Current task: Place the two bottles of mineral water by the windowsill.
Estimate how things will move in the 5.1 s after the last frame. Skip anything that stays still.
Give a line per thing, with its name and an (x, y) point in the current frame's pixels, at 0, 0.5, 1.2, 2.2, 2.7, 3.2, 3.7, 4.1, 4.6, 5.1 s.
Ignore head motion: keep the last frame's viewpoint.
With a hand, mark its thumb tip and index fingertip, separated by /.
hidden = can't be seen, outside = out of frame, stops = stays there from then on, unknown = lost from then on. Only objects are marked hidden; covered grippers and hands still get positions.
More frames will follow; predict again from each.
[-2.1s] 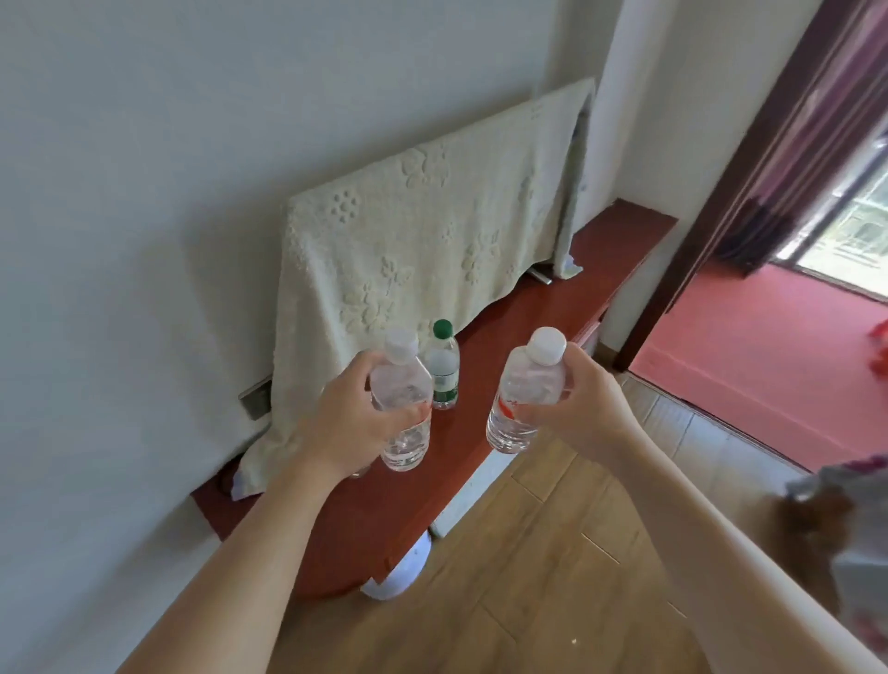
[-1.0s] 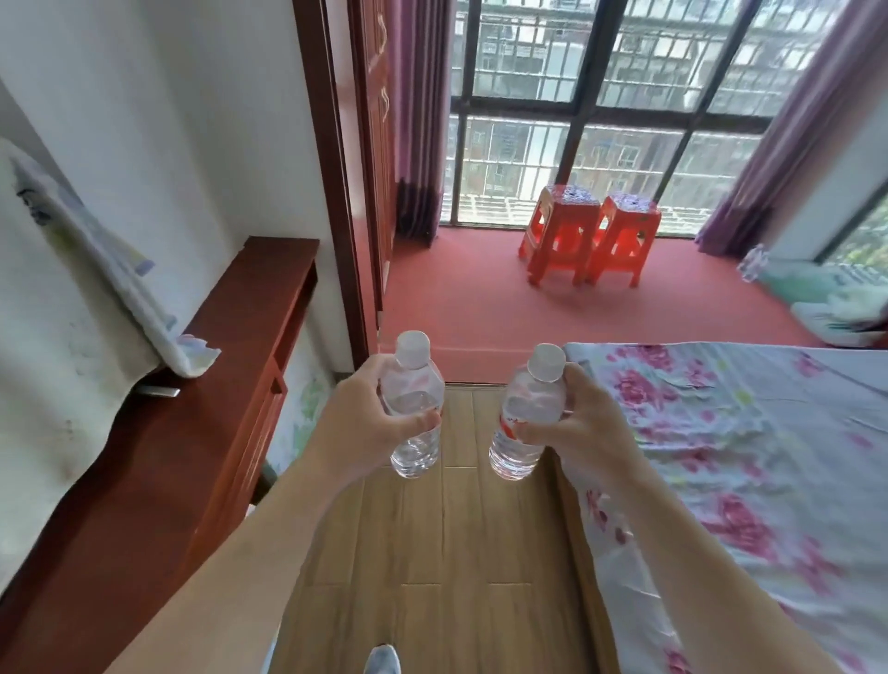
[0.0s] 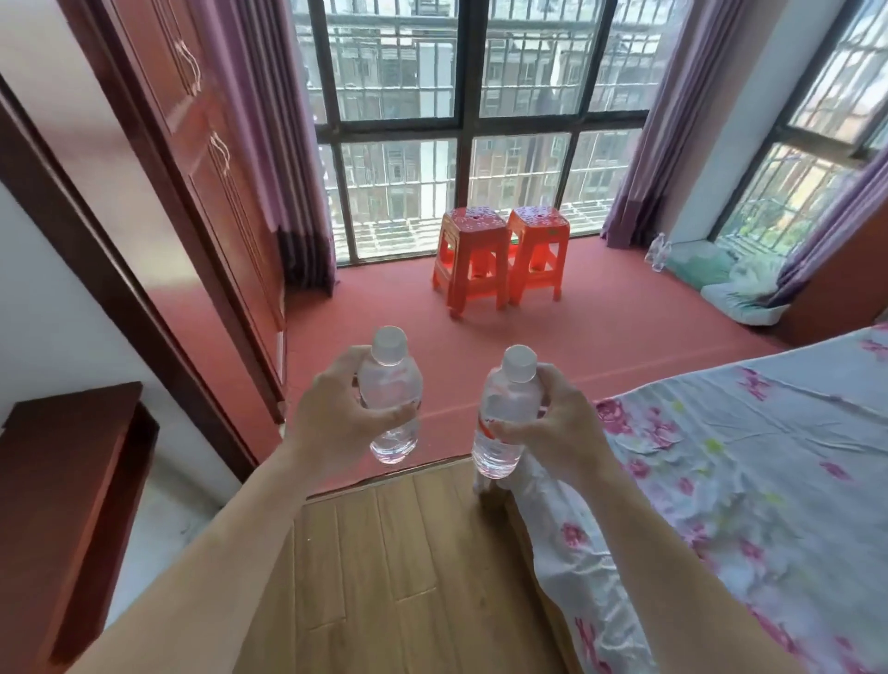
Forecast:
clear water bottle with white cap: (391, 397) (360, 261) (451, 173) (526, 120) (589, 110) (625, 100) (653, 90) (688, 98) (714, 92) (734, 88)
clear water bottle with white cap: (506, 414) (436, 266) (507, 183) (557, 123) (620, 116) (654, 104) (675, 97) (713, 104) (738, 98) (751, 92)
left hand: (420, 407)/(393, 358) (384, 277)/(369, 247) (461, 194)/(455, 170) (533, 143)/(537, 127) (593, 130)/(598, 120) (628, 117)/(632, 112) (657, 110)/(662, 99) (689, 117)/(692, 108) (714, 109)/(714, 102) (734, 104)/(736, 97)
right hand: (489, 428)/(506, 375) (433, 286)/(452, 259) (504, 201)/(521, 192) (560, 148)/(572, 140) (618, 138)/(634, 130) (651, 125)/(666, 118) (673, 116)/(689, 110) (708, 124)/(722, 119) (730, 118)/(743, 111) (745, 109)/(759, 106)

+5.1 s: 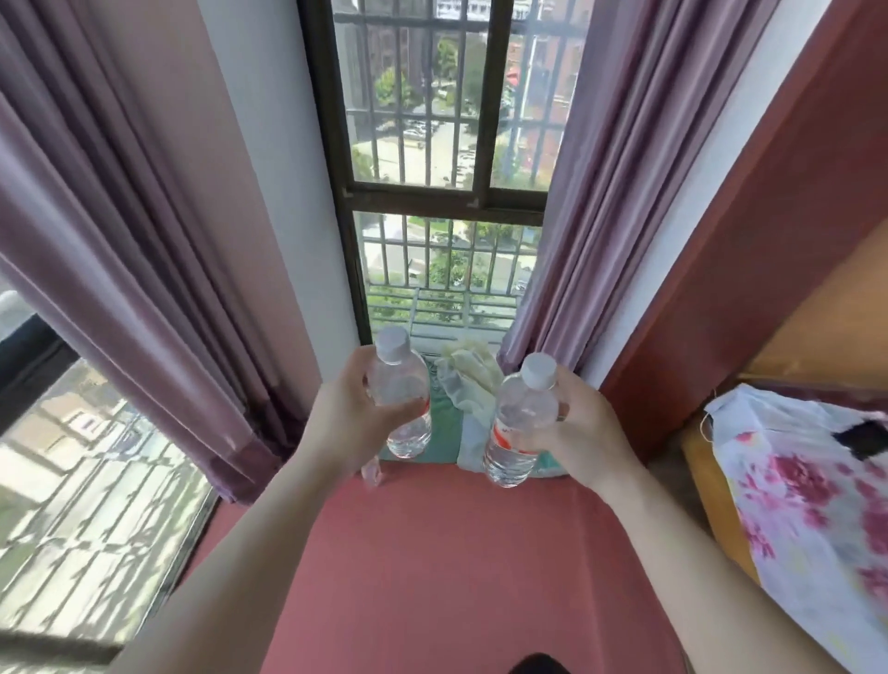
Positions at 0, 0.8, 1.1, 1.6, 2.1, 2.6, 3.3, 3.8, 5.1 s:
clear water bottle with white cap: (401, 395) (405, 287) (395, 333) (395, 418) (396, 444) stops
clear water bottle with white cap: (523, 421) (456, 319) (433, 363) (423, 433) (417, 458) stops
left hand: (423, 401)/(395, 365) (414, 313)/(394, 302) (405, 356)/(391, 344) (402, 432)/(392, 423) (403, 458)/(396, 451) (401, 463)/(396, 450) (407, 458)/(395, 440) (398, 427)/(389, 412) (405, 249)/(395, 241)
right hand: (503, 433)/(516, 384) (448, 334)/(453, 307) (426, 376)/(433, 355) (418, 441)/(423, 426) (413, 470)/(418, 455) (415, 478)/(419, 459) (418, 475)/(425, 452) (418, 443)/(426, 419) (463, 249)/(466, 254)

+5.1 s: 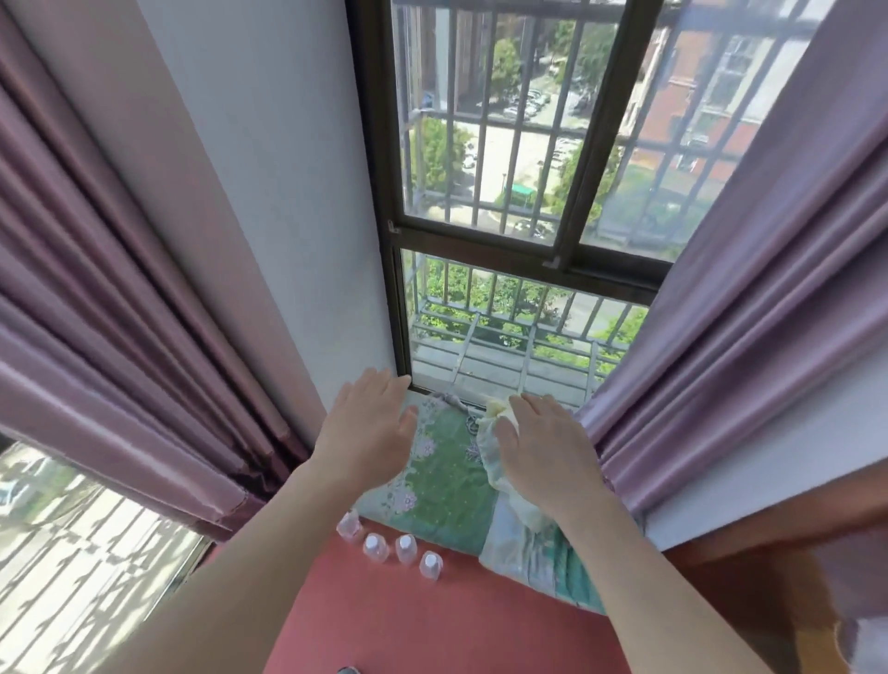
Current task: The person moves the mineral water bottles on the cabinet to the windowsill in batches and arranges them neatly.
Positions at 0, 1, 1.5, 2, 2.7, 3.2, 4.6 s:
left hand: (411, 401)/(404, 373) (590, 430)/(600, 408) outside unknown
right hand: (506, 416)/(513, 406) (717, 579)/(771, 565) unknown

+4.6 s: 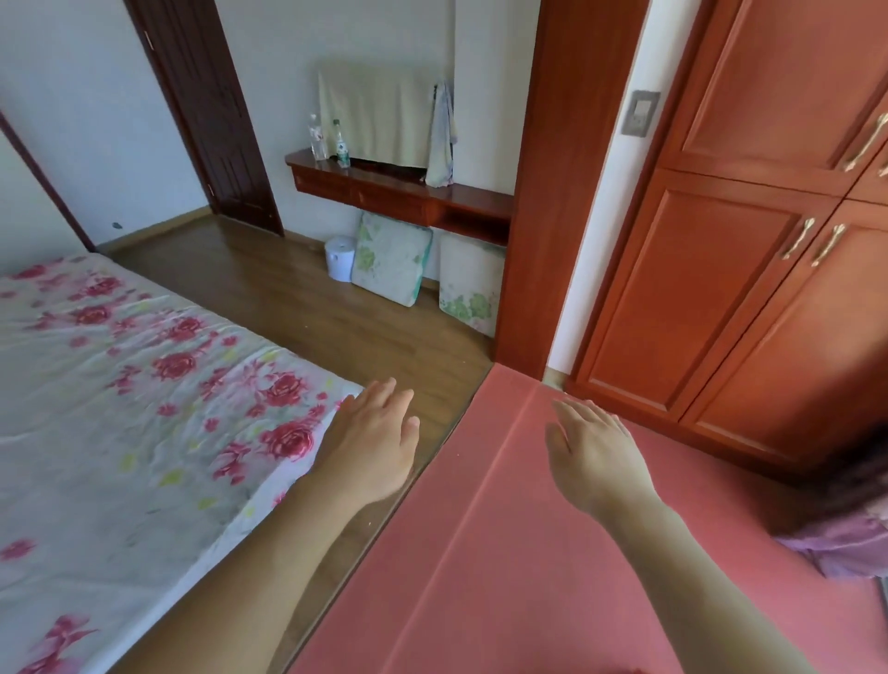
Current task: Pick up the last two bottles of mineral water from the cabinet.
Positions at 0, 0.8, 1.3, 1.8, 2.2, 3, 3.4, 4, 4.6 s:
left hand: (409, 412)/(408, 384) (414, 241)/(413, 234) (414, 195)/(406, 192) (351, 170)/(342, 169) (328, 154)/(319, 153) (267, 135)/(257, 134) (248, 123)/(243, 122) (254, 105)/(249, 103) (277, 104)/(279, 102)
right hand: (562, 423)/(554, 425) (486, 233)/(486, 234) (472, 184)/(470, 190) (400, 163)/(398, 171) (372, 136)/(370, 148) (306, 125)/(302, 125) (290, 121)/(289, 121) (290, 105)/(290, 105) (307, 102)/(312, 104)

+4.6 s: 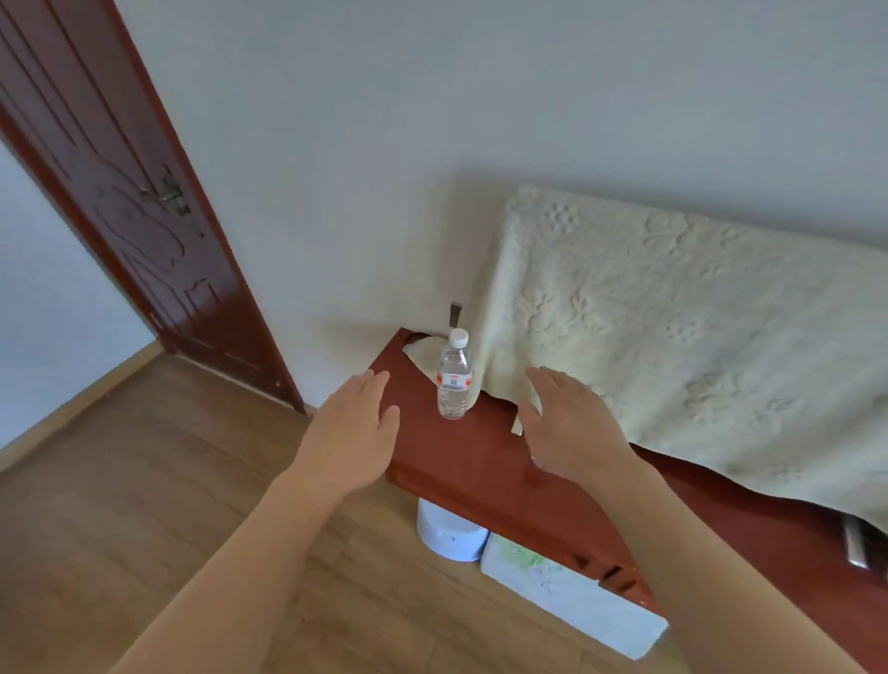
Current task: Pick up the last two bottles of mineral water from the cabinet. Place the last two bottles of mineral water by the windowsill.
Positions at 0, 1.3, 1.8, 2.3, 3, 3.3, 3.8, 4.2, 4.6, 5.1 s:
clear water bottle with white cap: (455, 375) (456, 372) (463, 378) (499, 350) (648, 444) (820, 671) outside hidden hidden hidden
water bottle with green cap and label: hidden (561, 426) (574, 401) (599, 396) (764, 619) outside hidden hidden hidden hidden
left hand: (393, 401)/(384, 366) (470, 381)/(460, 351) (477, 388)/(471, 355) (512, 363)/(509, 328) (648, 479)/(684, 420) outside outside unknown
right hand: (528, 399)/(530, 378) (539, 423)/(571, 411) (554, 399)/(581, 386) (577, 391)/(613, 381) (708, 580)/(806, 614) outside unknown

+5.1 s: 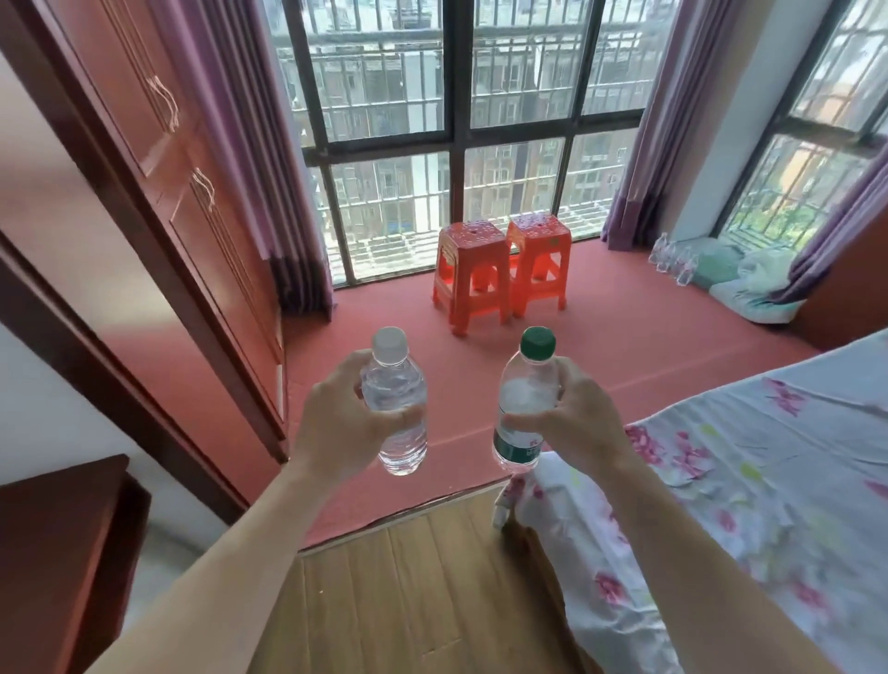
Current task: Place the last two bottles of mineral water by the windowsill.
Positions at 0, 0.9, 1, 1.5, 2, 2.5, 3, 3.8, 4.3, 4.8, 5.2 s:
clear water bottle with white cap: (395, 403) (452, 238) (469, 228) (515, 183) (551, 154) (616, 139) (647, 121) (720, 113) (752, 105) (784, 109) (799, 120)
water bottle with green cap and label: (526, 402) (520, 253) (534, 243) (575, 195) (597, 174) (656, 156) (687, 132) (751, 125) (779, 117) (800, 119) (818, 134)
left hand: (428, 409)/(394, 359) (466, 247)/(457, 219) (481, 236)/(473, 210) (525, 191)/(520, 167) (559, 158)/(558, 142) (623, 143)/(624, 127) (654, 125)/(654, 111) (726, 115)/(728, 106) (759, 106)/(760, 98) (790, 109)/(793, 103) (805, 122)/(806, 115)
right hand: (508, 422)/(524, 373) (506, 258)/(525, 241) (521, 247)/(538, 230) (564, 199)/(578, 185) (585, 175)/(605, 166) (645, 158)/(661, 151) (676, 132)/(691, 128) (740, 127)/(757, 121) (768, 118)/(785, 113) (791, 120)/(805, 116) (808, 135)/(819, 132)

